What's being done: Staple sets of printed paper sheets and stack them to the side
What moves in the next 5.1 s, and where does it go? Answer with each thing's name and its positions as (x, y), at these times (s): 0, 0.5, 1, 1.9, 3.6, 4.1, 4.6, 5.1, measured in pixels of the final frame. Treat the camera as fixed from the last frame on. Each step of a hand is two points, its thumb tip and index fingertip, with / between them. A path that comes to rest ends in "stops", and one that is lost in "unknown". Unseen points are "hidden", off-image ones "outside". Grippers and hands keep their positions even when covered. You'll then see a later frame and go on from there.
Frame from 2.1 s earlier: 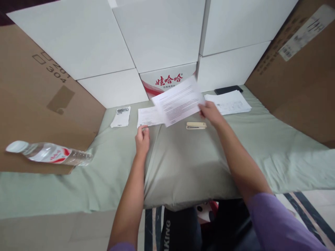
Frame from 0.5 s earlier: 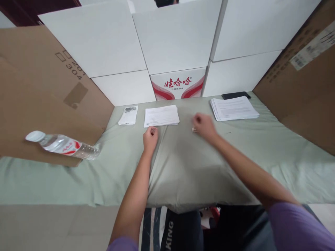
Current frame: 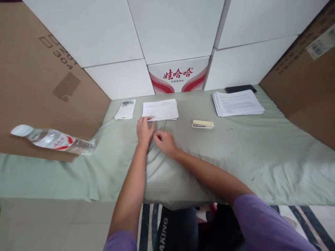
printed paper set with form text: (160, 109) (163, 108) (163, 102) (167, 109) (161, 109) (160, 123) (186, 144) (186, 141)
left hand: (153, 122)/(152, 118) (163, 119)/(161, 114) (153, 114)/(154, 114) (162, 118)/(161, 118) (137, 113)/(140, 104) (156, 125)/(152, 117) (171, 137)/(167, 130) (169, 132)/(168, 129)
right hand: (155, 134)/(159, 140) (158, 130)/(162, 137) (162, 125)/(165, 131) (177, 118)/(174, 110) (180, 114)/(178, 107) (188, 119)/(191, 109) (196, 136)/(196, 121) (196, 131)/(192, 129)

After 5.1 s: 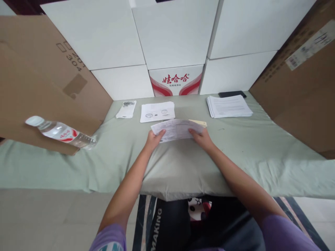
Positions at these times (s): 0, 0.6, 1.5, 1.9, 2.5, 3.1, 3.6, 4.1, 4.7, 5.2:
printed paper set with form text: (177, 130) (172, 133) (169, 132) (173, 134) (174, 135) (173, 135) (173, 135) (170, 131) (157, 113) (229, 89)
left hand: (165, 129)/(165, 127) (160, 129)/(159, 129) (160, 129)/(159, 130) (161, 130)/(162, 130) (161, 131)/(162, 130) (161, 131)/(162, 131) (160, 131)/(162, 130) (157, 127)/(158, 127) (144, 119)/(143, 117) (157, 124)/(158, 122)
right hand: (189, 129)/(186, 127) (208, 116)/(207, 116) (211, 117)/(210, 117) (202, 122)/(200, 118) (196, 124)/(198, 115) (191, 116)/(189, 111) (187, 117)/(187, 111) (198, 103)/(196, 104) (170, 117)/(173, 117) (247, 97)/(249, 96)

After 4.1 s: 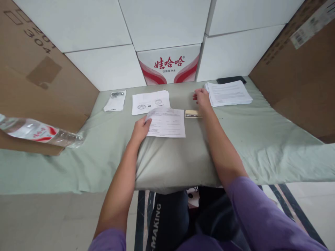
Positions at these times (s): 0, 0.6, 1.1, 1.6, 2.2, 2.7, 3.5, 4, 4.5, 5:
printed paper set with form text: (166, 123) (149, 103) (230, 72) (231, 90) (226, 91) (229, 91) stops
left hand: (151, 119)/(152, 119) (135, 110)/(135, 108) (151, 116)/(152, 113) (151, 117)/(152, 114) (152, 118)/(154, 116) (149, 117)/(151, 117) (147, 118)/(143, 111) (147, 118)/(143, 111) (147, 118)/(143, 111) (147, 118)/(146, 112)
right hand: (195, 90)/(193, 92) (165, 108)/(168, 107) (249, 81)/(252, 80) (254, 90)/(252, 92) (244, 93)/(253, 81) (160, 106)/(156, 101) (164, 107)/(163, 100) (164, 103)/(170, 96) (155, 104)/(156, 105) (153, 106)/(152, 105)

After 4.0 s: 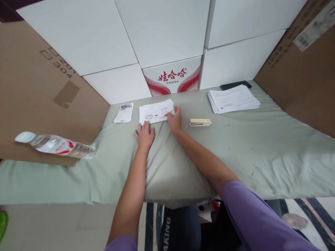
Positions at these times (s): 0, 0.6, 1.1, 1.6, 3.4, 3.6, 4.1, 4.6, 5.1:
printed paper set with round stamps: (157, 111) (157, 111) (157, 110) (153, 115) (128, 126) (129, 126) (129, 126) (131, 125) (132, 125)
left hand: (153, 128)/(149, 121) (153, 129)/(149, 122) (153, 128)/(152, 123) (136, 123)/(136, 124) (119, 132)/(114, 127) (120, 131)/(116, 127) stops
right hand: (169, 113)/(174, 106) (160, 115)/(161, 116) (158, 116)/(157, 116) (156, 116)/(157, 116) (178, 105)/(176, 105) (176, 107)/(177, 107) (174, 111)/(176, 109) (174, 114)/(175, 111) (166, 115)/(176, 113)

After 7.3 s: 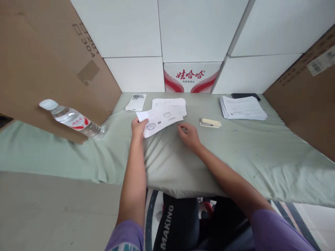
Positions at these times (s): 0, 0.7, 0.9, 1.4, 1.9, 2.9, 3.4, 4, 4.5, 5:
printed paper set with round stamps: (160, 120) (173, 119) (184, 127) (192, 128) (192, 129) (183, 132) stops
left hand: (148, 120)/(146, 118) (159, 119)/(154, 115) (168, 124)/(164, 117) (175, 126)/(171, 122) (180, 126)/(179, 124) (171, 126)/(170, 128) (172, 126)/(173, 127) stops
right hand: (178, 127)/(175, 128) (186, 124)/(190, 108) (201, 127)/(198, 124) (208, 130)/(202, 131) (207, 130)/(203, 135) (212, 123)/(210, 119) (210, 111)/(206, 108) (206, 115)/(203, 112) stops

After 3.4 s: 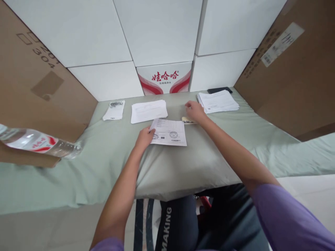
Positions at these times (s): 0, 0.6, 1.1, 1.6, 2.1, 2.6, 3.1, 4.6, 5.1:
printed paper set with round stamps: (169, 132) (171, 133) (168, 133) (169, 133) (168, 132) (168, 132) (169, 132) (154, 119) (154, 111)
left hand: (154, 129)/(156, 130) (156, 128)/(158, 130) (154, 129)/(156, 130) (154, 129)/(157, 129) (154, 127)/(156, 125) (155, 126)/(156, 125) (155, 127)/(157, 125) (139, 121)/(140, 122) (141, 120)/(143, 124)
right hand: (189, 109)/(185, 107) (186, 113)/(184, 110) (186, 111)/(185, 109) (187, 111)/(185, 109) (186, 110)/(185, 110) (186, 110)/(185, 110) (189, 111)/(187, 109) (175, 103)/(174, 106) (172, 106)/(173, 109)

